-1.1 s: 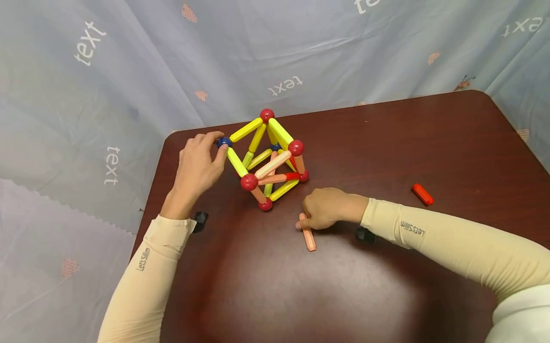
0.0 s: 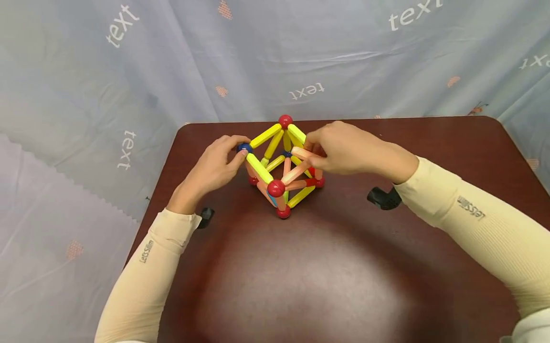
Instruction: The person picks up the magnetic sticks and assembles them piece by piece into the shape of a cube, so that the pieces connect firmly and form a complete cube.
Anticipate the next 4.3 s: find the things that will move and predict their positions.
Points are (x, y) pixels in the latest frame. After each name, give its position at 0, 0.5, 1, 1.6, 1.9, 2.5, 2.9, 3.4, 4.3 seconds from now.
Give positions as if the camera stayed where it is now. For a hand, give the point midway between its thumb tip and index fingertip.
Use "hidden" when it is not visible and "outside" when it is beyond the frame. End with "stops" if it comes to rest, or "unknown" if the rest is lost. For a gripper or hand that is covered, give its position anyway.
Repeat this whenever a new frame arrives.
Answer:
long pink magnetic stick: (308, 156) (267, 157) (267, 158) (273, 156) (275, 155) (274, 157) stops
short red magnetic stick: (437, 207) (437, 207) (437, 207) (437, 207) (437, 207) (432, 206) (386, 156) (302, 145) (300, 154)
left hand: (239, 149) (238, 157) (250, 157) (254, 159) (256, 158) (255, 159) stops
right hand: (293, 164) (254, 164) (251, 159) (314, 143) (407, 175) (415, 208) (370, 161) (290, 151) (287, 155)

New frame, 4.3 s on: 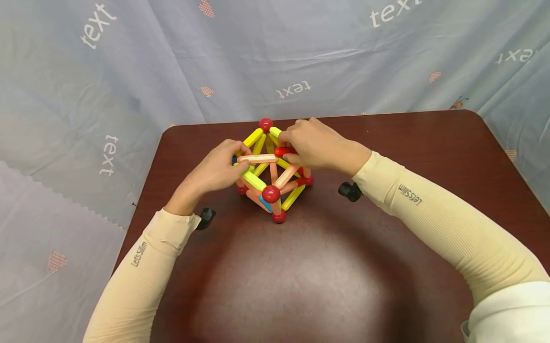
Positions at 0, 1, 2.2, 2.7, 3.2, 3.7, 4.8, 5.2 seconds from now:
left hand: (238, 162) (252, 167) (247, 163) (244, 158) (246, 157) (245, 159) (250, 161) (245, 161)

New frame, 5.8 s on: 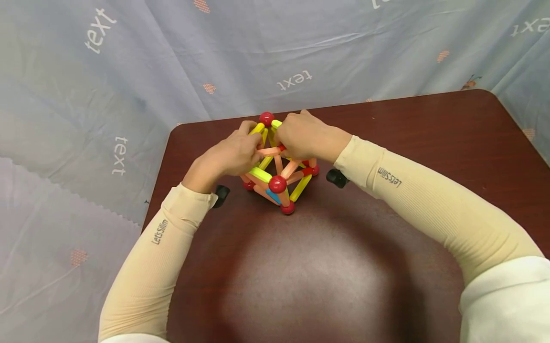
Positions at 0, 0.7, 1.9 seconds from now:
short red magnetic stick: (283, 148) (285, 135) (285, 130)
right hand: (273, 155) (272, 144) (271, 136)

